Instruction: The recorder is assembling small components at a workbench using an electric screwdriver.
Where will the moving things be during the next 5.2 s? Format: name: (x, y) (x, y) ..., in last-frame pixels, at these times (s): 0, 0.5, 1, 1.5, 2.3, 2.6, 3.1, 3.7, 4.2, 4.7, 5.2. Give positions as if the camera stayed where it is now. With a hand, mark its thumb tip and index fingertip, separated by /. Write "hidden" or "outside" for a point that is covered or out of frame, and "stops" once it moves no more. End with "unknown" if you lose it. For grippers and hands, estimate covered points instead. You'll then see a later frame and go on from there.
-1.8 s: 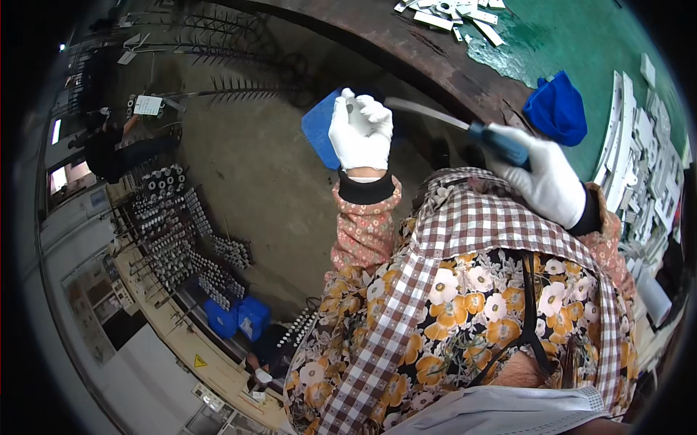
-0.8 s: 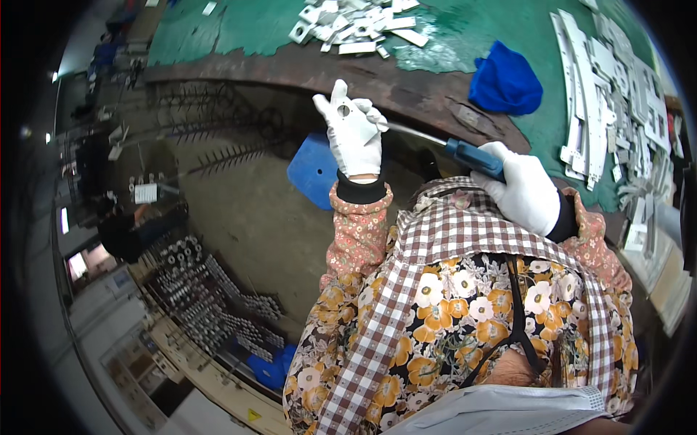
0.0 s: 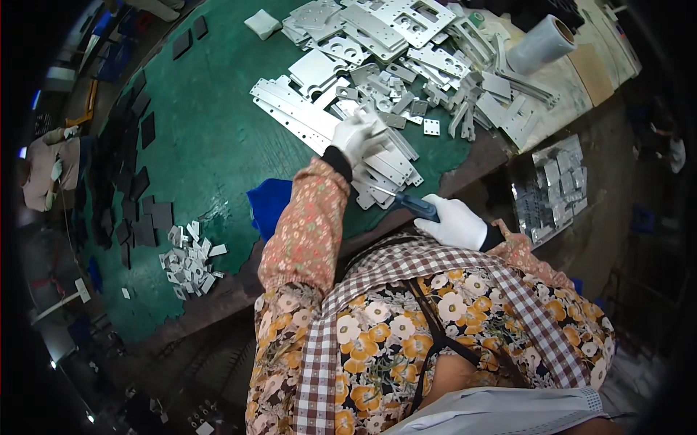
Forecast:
blue-handled tool with thin metal shaft: (407, 201) (393, 216) (375, 234) (271, 311) (281, 379) (287, 379) (285, 374) (280, 365) (271, 362) (267, 364) (280, 365)
small flat metal plate with holes: hidden hidden hidden (225, 336) (293, 386) (287, 384) (282, 386) (287, 368) (281, 365) (282, 366) (289, 368)
left hand: (380, 131)/(379, 127) (232, 189)/(246, 207) (208, 250)/(207, 242) (211, 337)/(212, 322) (285, 394)/(279, 380) (278, 393)/(273, 380) (270, 393)/(268, 385) (273, 379)/(278, 371) (270, 376)/(268, 361) (271, 376)/(268, 360) (271, 373)/(278, 354)
right hand: (418, 223)/(424, 208) (404, 237)/(402, 222) (385, 254)/(388, 234) (286, 321)/(281, 299) (289, 377)/(283, 361) (298, 375)/(291, 359) (294, 371)/(289, 355) (292, 366)/(286, 347) (283, 364)/(275, 344) (280, 366)/(274, 346) (291, 364)/(286, 347)

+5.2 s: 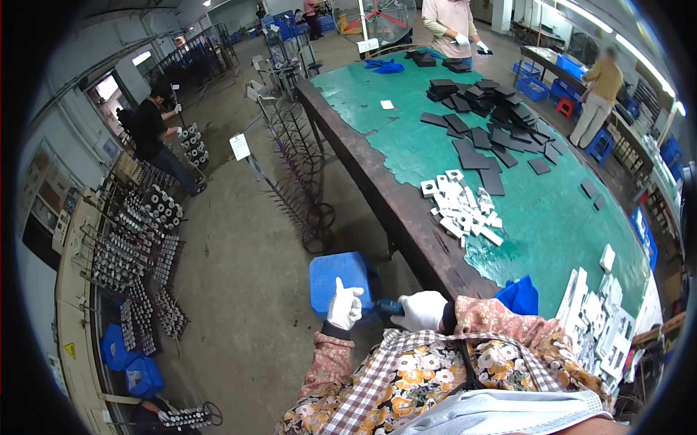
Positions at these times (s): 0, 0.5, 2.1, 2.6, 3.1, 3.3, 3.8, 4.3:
blue-handled tool with thin metal shaft: (386, 307) (383, 309) (426, 308) (483, 329) (529, 369) (523, 353) (496, 323) (448, 290)
small flat metal plate with holes: (347, 301) (347, 302) (370, 273) (457, 276) hidden hidden hidden hidden
narrow rectangular metal bar: (491, 235) (491, 235) (491, 235) (491, 235) (491, 235) (491, 235) (460, 196) (374, 206)
left hand: (340, 282)/(362, 291) (341, 284)/(356, 284) (359, 258)/(364, 255) (467, 256)/(473, 262) (564, 365)/(572, 355) (537, 285)/(537, 280) (450, 208)/(453, 206) (378, 206)/(378, 206)
right hand: (395, 320)/(406, 313) (393, 324)/(405, 316) (432, 333)/(446, 328) (481, 352)/(490, 349) (519, 372)/(524, 371) (512, 362)/(516, 360) (488, 331)/(495, 332) (439, 302)/(451, 304)

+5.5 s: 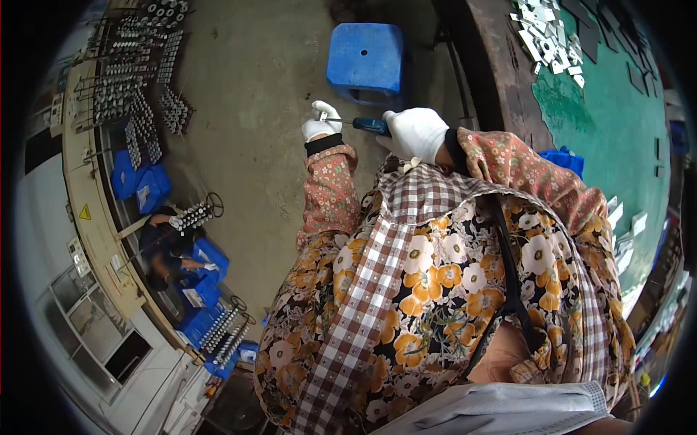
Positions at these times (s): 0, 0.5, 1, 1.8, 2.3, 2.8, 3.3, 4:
blue-handled tool with thin metal shaft: (365, 124) (370, 124) (334, 154) (347, 157) (360, 152) (358, 158) (365, 142) (365, 146)
narrow rectangular metal bar: (322, 116) (330, 116) (307, 157) (298, 158) (314, 149) (313, 151) (324, 141) (320, 146)
left hand: (309, 115)/(311, 104) (318, 120)/(316, 111) (322, 142)/(321, 146) (311, 160)/(310, 162) (314, 157)/(309, 164) (297, 150)/(302, 149) (288, 135)/(315, 124) (326, 145)/(329, 138)
right hand: (385, 137)/(397, 126) (391, 140)/(397, 129) (366, 147)/(369, 145) (367, 170)/(370, 163) (387, 164)/(388, 154) (383, 166)/(388, 159) (389, 158)/(392, 145) (390, 160)/(395, 149)

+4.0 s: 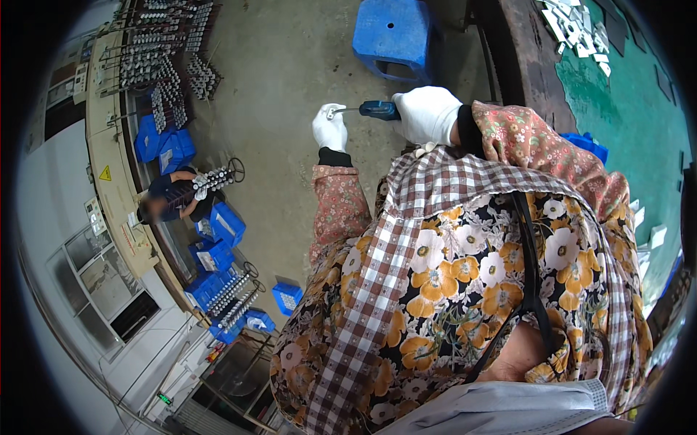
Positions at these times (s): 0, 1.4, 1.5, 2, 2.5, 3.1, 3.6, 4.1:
left hand: (337, 113)/(340, 106) (344, 121)/(344, 120) (344, 121)/(344, 120) (343, 120)/(343, 120) (342, 119)/(340, 119) (340, 118)/(339, 118) (328, 114)/(336, 116) (323, 100)/(328, 103)

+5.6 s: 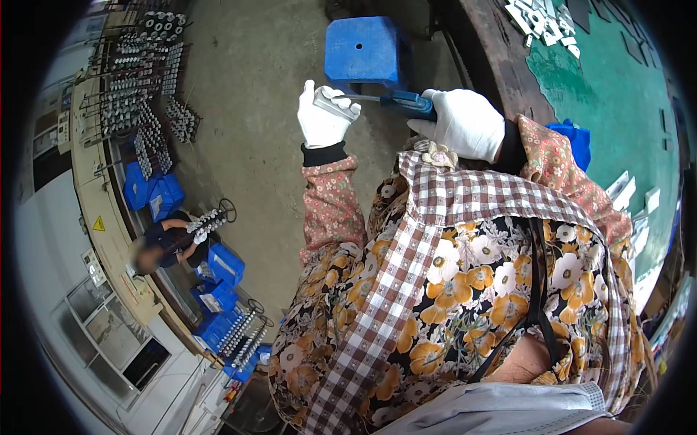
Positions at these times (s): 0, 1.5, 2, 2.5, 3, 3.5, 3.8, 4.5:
blue-handled tool with thin metal shaft: (401, 101) (401, 104) (401, 110) (401, 105) (403, 102) (397, 106) (396, 102) (426, 103)
narrow rectangular metal bar: (333, 107) (331, 105) (330, 108) (326, 98) (327, 95) (326, 95) (328, 90) (350, 81)
left hand: (313, 86)/(321, 96) (321, 89)/(328, 89) (317, 94)/(316, 92) (324, 93)/(319, 81) (317, 85)/(314, 79) (308, 83)/(313, 84) (313, 78)/(316, 77) (332, 57)/(350, 66)
right hand: (416, 124)/(427, 109) (421, 127)/(431, 113) (421, 130)/(432, 116) (420, 126)/(431, 112) (418, 125)/(428, 109) (415, 128)/(426, 113) (416, 120)/(428, 107) (440, 130)/(453, 120)

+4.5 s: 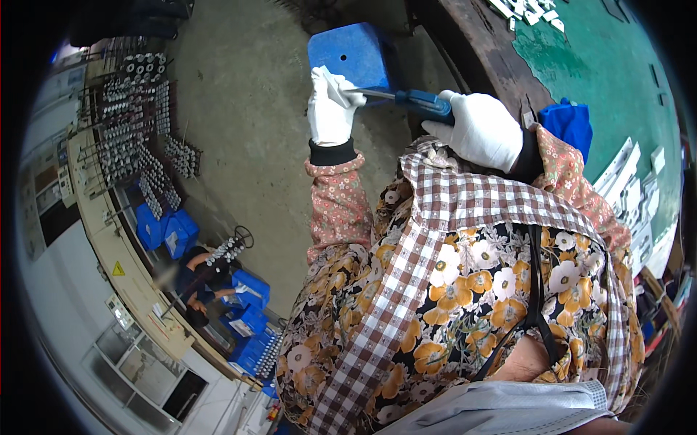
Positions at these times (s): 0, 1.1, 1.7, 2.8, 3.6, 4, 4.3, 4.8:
blue-handled tool with thin metal shaft: (415, 101) (501, 135) (492, 146) (553, 228) (538, 91) (524, 160) (507, 175) (515, 158)
narrow rectangular metal bar: (339, 92) (423, 63) (429, 74) (575, 237) hidden hidden hidden hidden
left hand: (316, 73)/(335, 78) (428, 69)/(434, 66) (452, 88)/(436, 77) (586, 220)/(575, 226) (552, 102)/(544, 110) outside outside outside
right hand: (433, 126)/(444, 113) (503, 167)/(517, 164) (495, 180)/(511, 175) (541, 234)/(542, 235) (537, 136)/(560, 108) (514, 180)/(528, 164) (493, 193)/(507, 180) (497, 174)/(513, 163)

